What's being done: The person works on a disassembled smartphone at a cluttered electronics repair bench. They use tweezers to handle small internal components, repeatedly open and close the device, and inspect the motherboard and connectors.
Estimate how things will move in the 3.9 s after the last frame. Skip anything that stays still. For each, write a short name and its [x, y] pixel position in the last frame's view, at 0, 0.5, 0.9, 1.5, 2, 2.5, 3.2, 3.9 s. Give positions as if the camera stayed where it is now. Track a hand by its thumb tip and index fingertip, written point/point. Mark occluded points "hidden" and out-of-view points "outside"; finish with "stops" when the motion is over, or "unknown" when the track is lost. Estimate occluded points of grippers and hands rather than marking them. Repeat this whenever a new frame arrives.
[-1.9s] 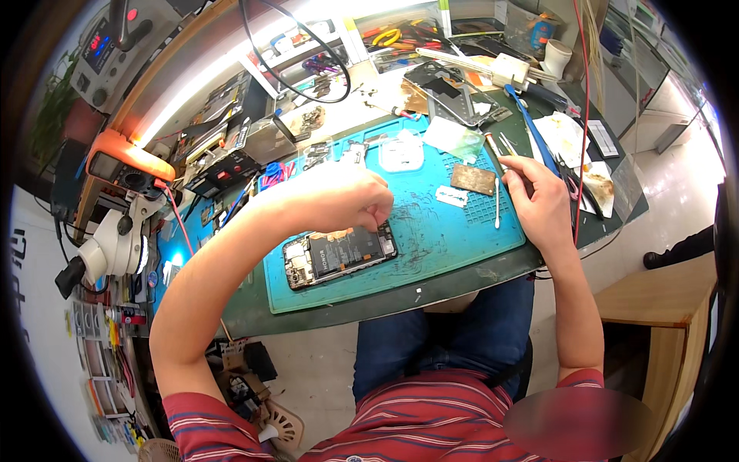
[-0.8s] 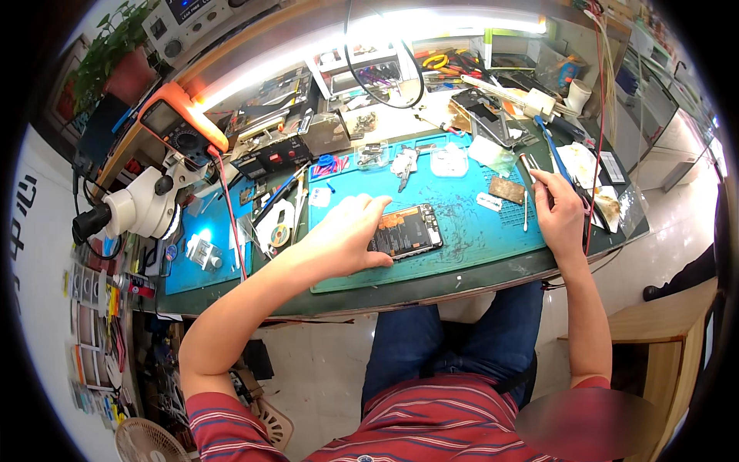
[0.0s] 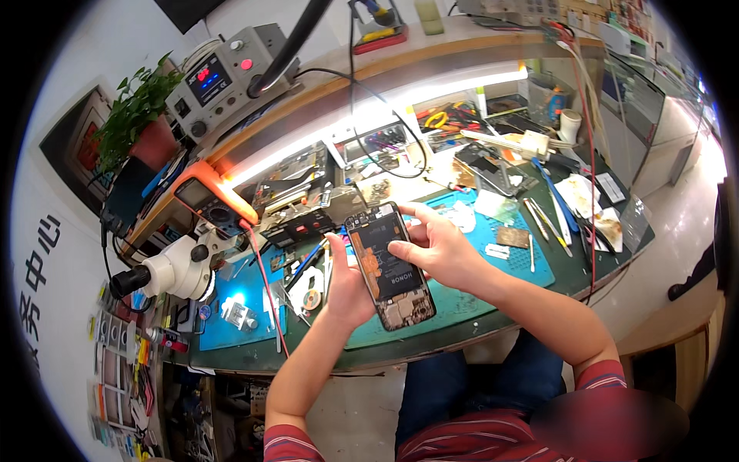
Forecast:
opened black smartphone with orange battery tab: [389, 266] [361, 246] [362, 240] [364, 240] [346, 237] stops
left hand: [330, 234]/[395, 222] [312, 244]/[374, 213] [314, 251]/[369, 213] [319, 247]/[371, 216] [288, 246]/[339, 204] [309, 267]/[335, 208] [298, 258]/[336, 208] [297, 245]/[350, 212]
right hand: [393, 246]/[391, 220] [365, 264]/[369, 248] [366, 265]/[369, 254] [368, 272]/[368, 263] [365, 266]/[365, 250] [360, 270]/[363, 254] [359, 270]/[365, 263] [363, 266]/[369, 262]

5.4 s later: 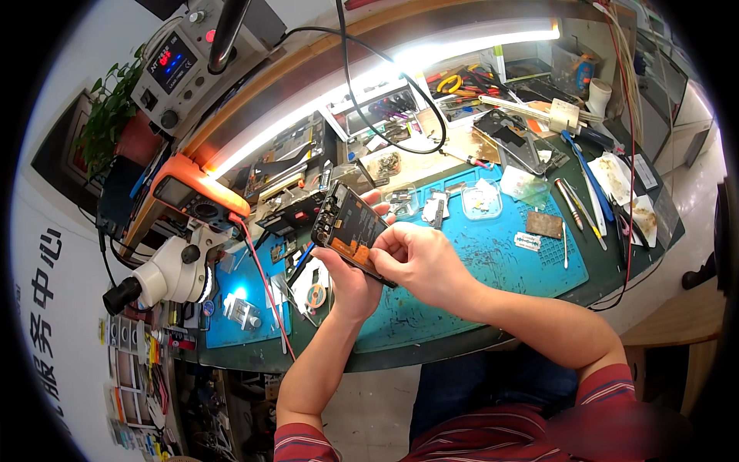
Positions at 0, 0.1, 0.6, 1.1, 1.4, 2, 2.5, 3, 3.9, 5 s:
opened black smartphone with orange battery tab: [363, 233] [360, 232] [358, 230] [355, 231] [356, 232] [355, 233] [343, 232] [348, 234] [365, 240] [363, 241]
left hand: [307, 251]/[357, 191] [303, 249]/[357, 194] [300, 237]/[363, 194] [297, 240]/[361, 198] [301, 241]/[360, 198] [299, 238]/[363, 200] [285, 241]/[342, 194] [296, 240]/[343, 196] [304, 242]/[370, 198] [309, 239]/[374, 202]
right hand: [373, 255]/[378, 256] [370, 258]/[378, 257] [370, 265]/[378, 258] [369, 265]/[370, 238] [373, 260]/[368, 232] [371, 267]/[362, 241] [367, 267]/[357, 239] [369, 266]/[361, 229] [370, 241]/[367, 233] [368, 250]/[364, 241]

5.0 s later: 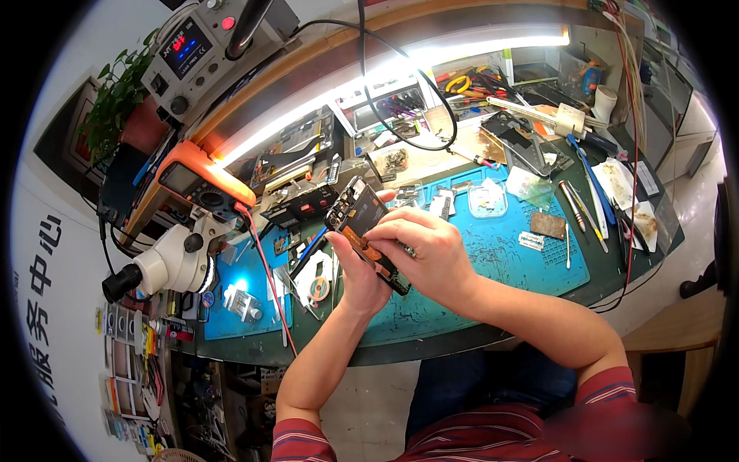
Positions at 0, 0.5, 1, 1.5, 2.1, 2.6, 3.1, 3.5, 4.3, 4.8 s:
left hand: [318, 230]/[383, 196] [329, 236]/[390, 197] [330, 237]/[391, 197] [335, 235]/[392, 199] [338, 234]/[400, 207] [330, 229]/[392, 203] [328, 228]/[389, 193] [327, 230]/[387, 206] [322, 226]/[381, 194] [324, 212]/[403, 192]
right hand: [377, 243]/[373, 233] [381, 242]/[383, 234] [382, 249]/[386, 240] [380, 239]/[380, 227] [382, 241]/[381, 214] [376, 242]/[376, 220] [376, 244]/[371, 225] [373, 243]/[376, 206] [369, 251]/[354, 226] [372, 245]/[384, 240]

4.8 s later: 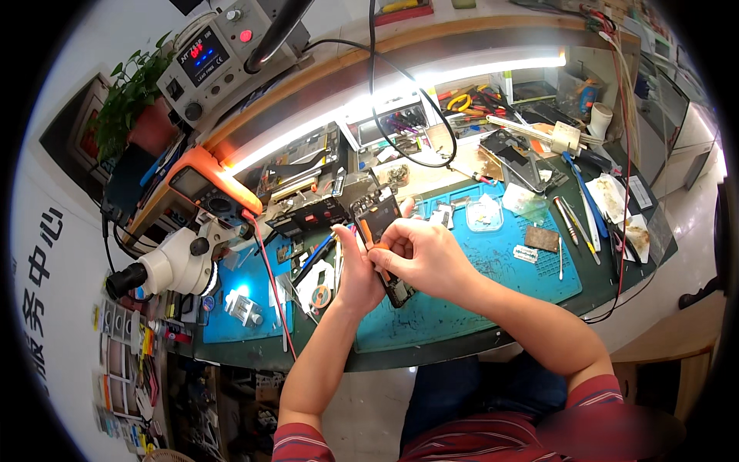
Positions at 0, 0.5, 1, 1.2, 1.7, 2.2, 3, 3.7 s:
opened black smartphone with orange battery tab: [386, 245] [391, 247] [398, 265] stops
left hand: [330, 222]/[405, 207] [402, 263]/[397, 235] [395, 269]/[410, 252] [392, 273]/[412, 261] [388, 275]/[411, 260] [386, 277]/[405, 257] [389, 273]/[413, 259] [392, 277]/[412, 246]
right hand: [374, 256]/[385, 251] [384, 249]/[392, 253] [388, 261]/[396, 267] [388, 265]/[397, 272] [390, 266]/[398, 273] [391, 268]/[406, 276] stops

